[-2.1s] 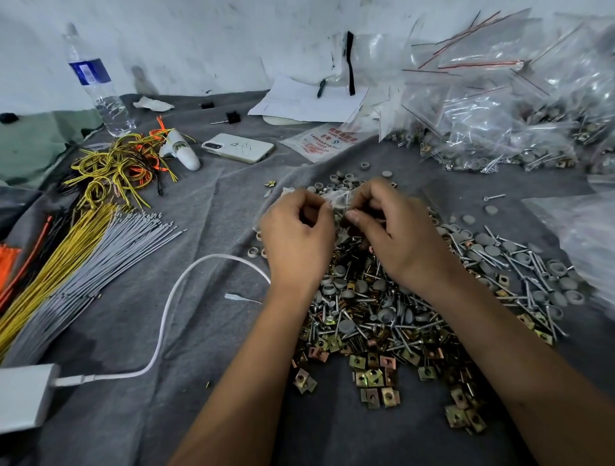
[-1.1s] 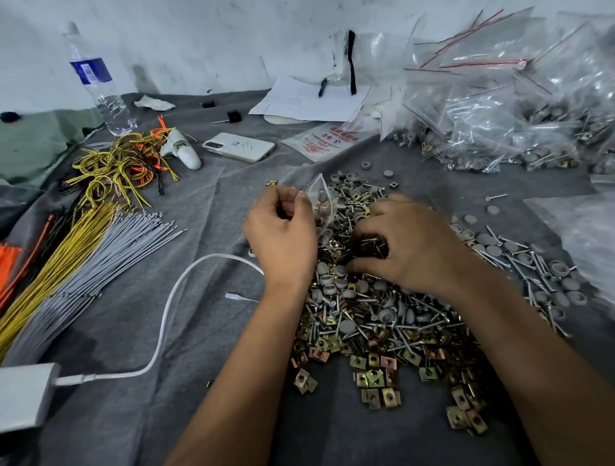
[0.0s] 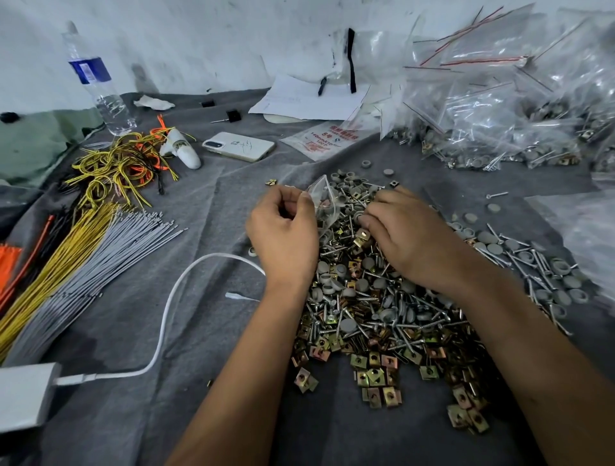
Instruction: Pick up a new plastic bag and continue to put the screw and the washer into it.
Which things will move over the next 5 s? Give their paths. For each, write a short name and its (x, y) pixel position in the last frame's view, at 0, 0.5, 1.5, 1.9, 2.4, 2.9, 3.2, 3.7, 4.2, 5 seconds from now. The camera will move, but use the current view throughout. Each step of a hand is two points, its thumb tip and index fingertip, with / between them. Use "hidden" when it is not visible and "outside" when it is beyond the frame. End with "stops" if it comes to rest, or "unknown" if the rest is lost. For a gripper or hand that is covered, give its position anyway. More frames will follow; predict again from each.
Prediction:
clear zip bag of screws and washers: (323, 204) (327, 205) (328, 206) (324, 204) (324, 203) (321, 202) (324, 203) (325, 203) (332, 207) (348, 212)
left hand: (301, 197)/(310, 202) (306, 197)/(314, 202) (305, 199)/(314, 204) (303, 197)/(311, 203) (302, 195)/(310, 200) (299, 196)/(308, 201) (302, 196)/(310, 202) (303, 197)/(311, 203) (310, 195)/(318, 202) (329, 205)/(335, 212)
right hand: (358, 215)/(372, 234) (353, 241)/(348, 231) (330, 284)/(334, 272) (323, 283)/(324, 254) (334, 240)/(341, 240) (372, 216)/(371, 202) (370, 218)/(371, 209) (347, 253)/(348, 234) (360, 219)/(360, 211) (367, 215)/(357, 195)

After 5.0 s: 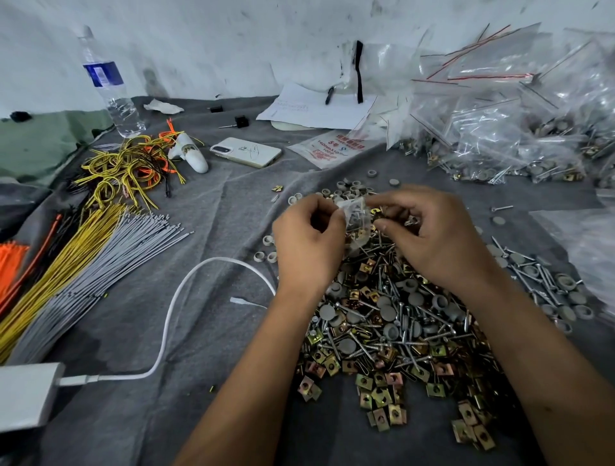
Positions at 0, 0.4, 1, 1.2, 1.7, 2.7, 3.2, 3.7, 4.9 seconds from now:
clear zip bag of screws and washers: (355, 221) (341, 213) (354, 216) (353, 218) (355, 218) (368, 196) (386, 205) (374, 219) (363, 241)
left hand: (336, 213)/(342, 221) (320, 204)/(327, 213) (333, 210)/(341, 217) (332, 207)/(339, 215) (333, 213)/(341, 220) (309, 180)/(347, 183) (359, 227)/(371, 223) (354, 203)/(358, 195) (363, 221)/(355, 216)
right hand: (373, 225)/(364, 204) (385, 215)/(416, 223) (366, 219)/(373, 205) (371, 225)/(380, 221) (368, 220)/(370, 202) (418, 167)/(409, 169) (425, 163)/(411, 171) (398, 169)/(386, 184) (370, 217)/(370, 206)

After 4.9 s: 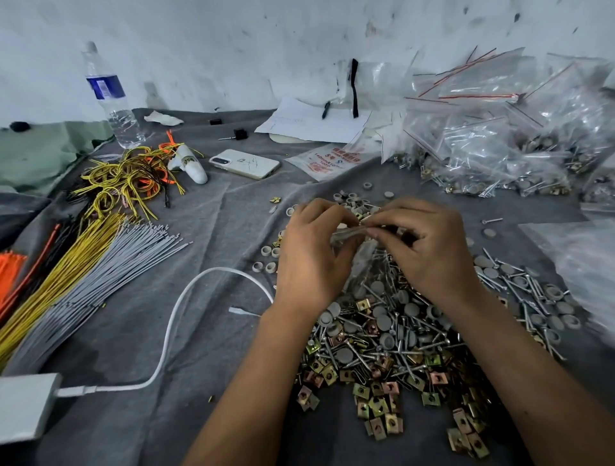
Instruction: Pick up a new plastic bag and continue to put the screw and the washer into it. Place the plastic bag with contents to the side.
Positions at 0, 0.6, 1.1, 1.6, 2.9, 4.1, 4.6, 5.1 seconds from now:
clear zip bag of screws and washers: (359, 252) (359, 258) (357, 255) (363, 251) (357, 260) (500, 122) (517, 157) (517, 157)
clear zip bag: hidden hidden hidden hidden hidden hidden (604, 261) outside
left hand: (360, 233)/(352, 227) (355, 243)/(357, 239) (351, 237)/(349, 241) (351, 236)/(348, 233) (372, 242)/(358, 241) (488, 69)/(463, 75) (551, 249)/(556, 241) (582, 207)/(553, 206)
right hand: (367, 228)/(366, 218) (368, 234)/(368, 233) (372, 228)/(370, 224) (385, 220)/(385, 217) (373, 235)/(372, 231) (555, 52)/(553, 73) (588, 292)/(600, 253) outside

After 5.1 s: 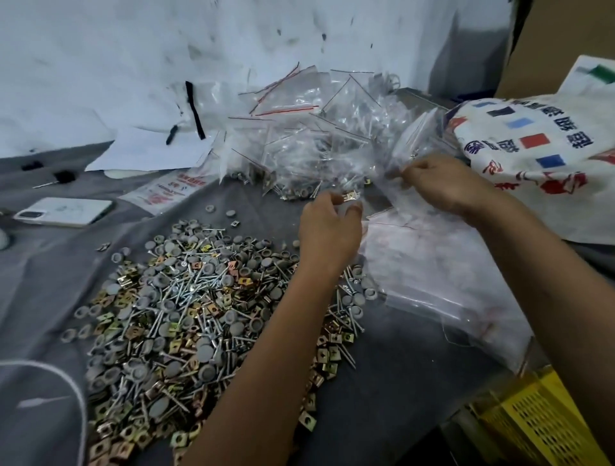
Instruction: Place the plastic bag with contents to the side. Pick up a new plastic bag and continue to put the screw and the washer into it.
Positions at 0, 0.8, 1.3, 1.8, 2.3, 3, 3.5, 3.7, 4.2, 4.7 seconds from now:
clear zip bag: (404, 197) (108, 243) (140, 257) (143, 271) (168, 264) (160, 251) (161, 258) (156, 262) (149, 241) (6, 245)
left hand: (356, 198)/(344, 200) (114, 249)/(117, 268) (152, 255)/(155, 290) (138, 259)/(138, 283) (157, 271)/(143, 298) (153, 269)/(146, 275) (171, 261)/(170, 288) (169, 271)/(165, 291) (143, 264)/(143, 284) outside
right hand: (403, 168)/(386, 178) (184, 209)/(200, 206) (152, 290)/(157, 285) (185, 241)/(177, 254) (189, 248)/(194, 258) (181, 259)/(176, 246) (178, 288)/(154, 259) (178, 268)/(166, 253) (186, 228)/(185, 240) (188, 278)/(193, 259)

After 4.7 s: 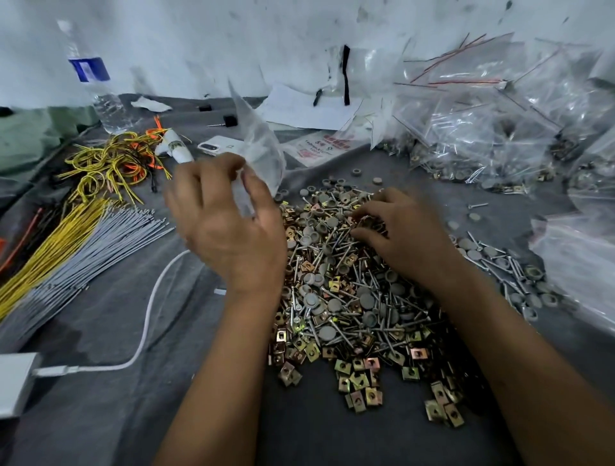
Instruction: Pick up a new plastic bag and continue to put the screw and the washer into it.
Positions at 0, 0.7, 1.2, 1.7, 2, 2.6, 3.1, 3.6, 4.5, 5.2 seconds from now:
clear zip bag: (258, 156) (287, 204) (327, 211) stops
left hand: (238, 170)/(234, 166) (325, 225)/(329, 230) (319, 201)/(318, 203) (314, 211)/(318, 213) (317, 213)/(320, 217) (321, 214)/(323, 218) (322, 213)/(323, 218) (321, 212)/(321, 216) stops
right hand: (350, 228)/(353, 213) (356, 210)/(358, 201) (342, 216)/(341, 212) (362, 216)/(376, 210) (382, 215)/(377, 209) (362, 227)/(373, 222) (363, 214)/(374, 208) (363, 207)/(363, 193) (360, 220)/(360, 211) (359, 212)/(360, 207)

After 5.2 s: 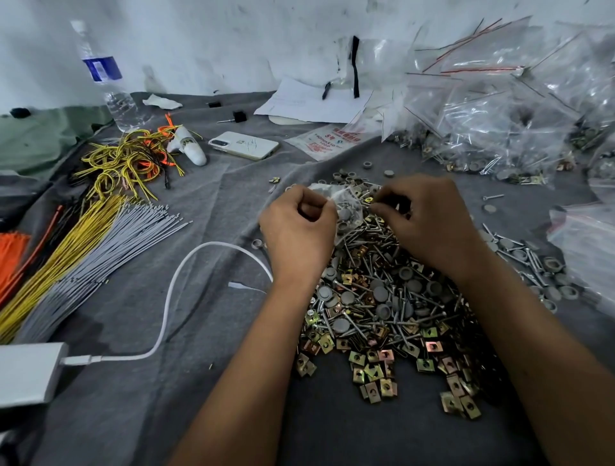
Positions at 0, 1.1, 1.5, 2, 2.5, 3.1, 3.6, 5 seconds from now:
clear zip bag: (344, 206) (337, 204) (315, 196) (329, 196) (319, 198) (335, 202) (329, 205) (326, 204)
left hand: (330, 203)/(331, 208) (324, 199)/(325, 203) (296, 194)/(299, 196) (327, 199)/(328, 203) (303, 192)/(305, 195) (329, 200)/(329, 205) (314, 196)/(315, 199) (312, 193)/(310, 197)
right hand: (372, 205)/(372, 199) (351, 202)/(350, 184) (332, 254)/(327, 234) (346, 204)/(347, 194) (326, 246)/(339, 229) (349, 201)/(349, 187) (363, 195)/(366, 183) (348, 240)/(352, 224)

